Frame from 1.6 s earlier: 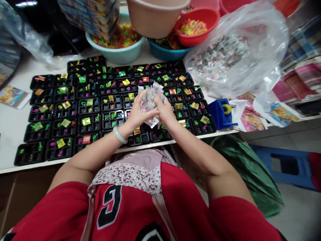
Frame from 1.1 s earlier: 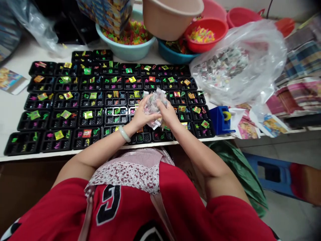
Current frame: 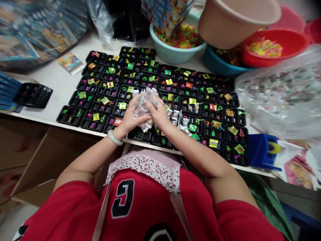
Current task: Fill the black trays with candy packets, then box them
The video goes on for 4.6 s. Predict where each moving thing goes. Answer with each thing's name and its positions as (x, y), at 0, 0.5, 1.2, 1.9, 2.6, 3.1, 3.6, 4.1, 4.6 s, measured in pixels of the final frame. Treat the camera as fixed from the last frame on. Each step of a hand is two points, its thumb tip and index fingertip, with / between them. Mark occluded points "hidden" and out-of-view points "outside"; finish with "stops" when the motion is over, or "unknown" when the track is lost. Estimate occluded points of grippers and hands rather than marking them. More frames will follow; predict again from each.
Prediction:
bunch of white candy packets: (144, 107) (130, 101) (111, 80) (106, 65) (146, 71) (135, 81) (135, 75) (139, 49) (138, 48)
left hand: (150, 119)/(142, 93) (134, 112)/(128, 92) (111, 88)/(108, 75) (98, 63)/(94, 57) (142, 76)/(146, 67) (135, 92)/(138, 85) (138, 83)/(139, 76) (144, 59)/(142, 53) (147, 50)/(140, 49)
right hand: (144, 101)/(146, 95) (127, 96)/(130, 92) (105, 76)/(110, 77) (116, 59)/(118, 61) (158, 74)/(156, 71) (173, 94)/(166, 85) (181, 94)/(176, 88) (176, 71)/(172, 68) (181, 67)/(178, 66)

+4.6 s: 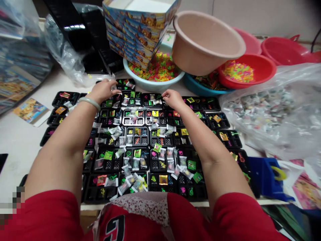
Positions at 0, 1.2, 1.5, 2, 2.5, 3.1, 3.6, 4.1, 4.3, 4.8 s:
bunch of white candy packets: (113, 87) (127, 150) (121, 157) (122, 159) (139, 164) (159, 177) (164, 182) (161, 178) (161, 176) (159, 176)
left hand: (124, 89)/(117, 86) (135, 155)/(132, 145) (131, 156)/(129, 147) (128, 158)/(129, 150) (147, 166)/(145, 155) (169, 186)/(166, 173) (173, 190)/(170, 179) (170, 187)/(167, 174) (170, 186)/(166, 174) (168, 184)/(166, 173)
right hand: (164, 98)/(160, 97) (213, 135)/(210, 130) (224, 135)/(221, 131) (212, 158)/(206, 149) (223, 155)/(226, 147) (191, 175)/(190, 169) (203, 184)/(200, 183) (198, 156)/(193, 154) (192, 167)/(188, 163) (196, 159)/(189, 157)

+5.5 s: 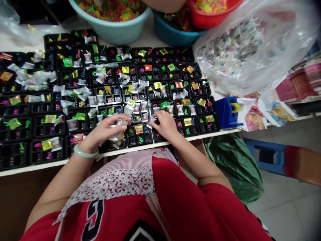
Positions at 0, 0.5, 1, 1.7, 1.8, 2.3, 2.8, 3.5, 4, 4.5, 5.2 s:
bunch of white candy packets: (118, 126) (107, 127) (108, 128) (106, 127) (109, 126) (116, 127) (104, 132) (113, 136) (144, 134) (143, 122) (92, 133)
white candy packet: (152, 122) (148, 137) stops
white candy packet: hidden hidden hidden hidden hidden hidden hidden (132, 116) (158, 133) stops
left hand: (128, 127)/(129, 122) (115, 127)/(116, 120) (117, 128)/(118, 122) (116, 125)/(118, 120) (118, 126)/(119, 121) (125, 130)/(126, 125) (111, 130)/(114, 124) (120, 135)/(122, 129) (152, 141)/(154, 137) (154, 121)/(155, 117) (99, 124)/(102, 119)
right hand: (150, 122)/(152, 119) (148, 134)/(147, 135) (143, 110)/(142, 110) (130, 117)/(129, 112) (129, 120)/(126, 114) (144, 110)/(143, 104) (131, 141)/(129, 138) (130, 116)/(133, 116) (160, 132)/(159, 129) (176, 134)/(177, 134) (175, 128)/(176, 130)

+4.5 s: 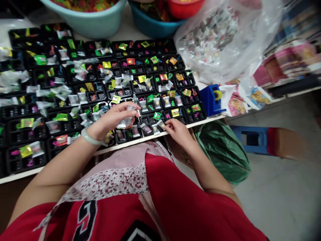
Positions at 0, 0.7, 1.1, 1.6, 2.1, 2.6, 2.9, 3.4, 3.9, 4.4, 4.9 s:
bunch of white candy packets: (127, 116) (73, 132) (32, 177) (40, 180) (51, 167) (52, 163) (46, 167) (12, 188) (18, 173) outside outside
left hand: (138, 113)/(140, 110) (79, 121)/(84, 116) (44, 164)/(40, 163) (46, 170)/(50, 164) (55, 163)/(56, 159) (58, 159)/(57, 154) (53, 161)/(51, 156) (5, 176)/(12, 170) (27, 170)/(23, 171) outside outside
right hand: (164, 126)/(165, 126) (161, 119)/(162, 121) (95, 148)/(96, 148) (89, 158)/(88, 157) (65, 147)/(65, 144) (84, 143)/(83, 140) (81, 148)/(81, 148) (40, 153)/(41, 150) (49, 156)/(46, 151) (5, 190)/outside outside

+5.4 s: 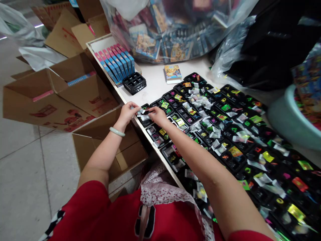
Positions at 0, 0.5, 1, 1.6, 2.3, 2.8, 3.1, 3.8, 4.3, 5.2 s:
left hand: (141, 108)/(137, 108) (140, 105)/(137, 105) (140, 103)/(137, 103) (158, 107)/(161, 103) (173, 117)/(177, 116) (171, 115)/(175, 118) (171, 115)/(175, 118) (186, 103)/(187, 104) (184, 103)/(182, 102) (181, 91)/(183, 83)
right hand: (148, 114)/(146, 112) (145, 112)/(144, 110) (151, 108)/(149, 105) (166, 113)/(162, 109) (182, 123)/(180, 120) (181, 131)/(179, 125) (183, 127)/(179, 126) (198, 111)/(196, 107) (205, 110)/(203, 107) (175, 97)/(176, 97)

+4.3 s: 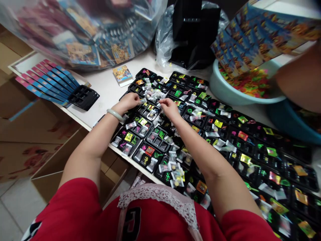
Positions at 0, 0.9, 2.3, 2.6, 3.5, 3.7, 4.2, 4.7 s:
left hand: (142, 104)/(139, 104) (130, 95)/(130, 87) (157, 136)/(159, 134) (157, 137)/(158, 134) (164, 172)/(163, 172) (165, 168)/(164, 167) (168, 173)/(169, 169) (174, 165)/(170, 165)
right hand: (160, 104)/(158, 103) (128, 102)/(130, 102) (175, 140)/(169, 138) (170, 145)/(164, 148) (169, 157)/(169, 147) (170, 157)/(169, 152) (203, 155)/(202, 155) (183, 173)/(178, 168)

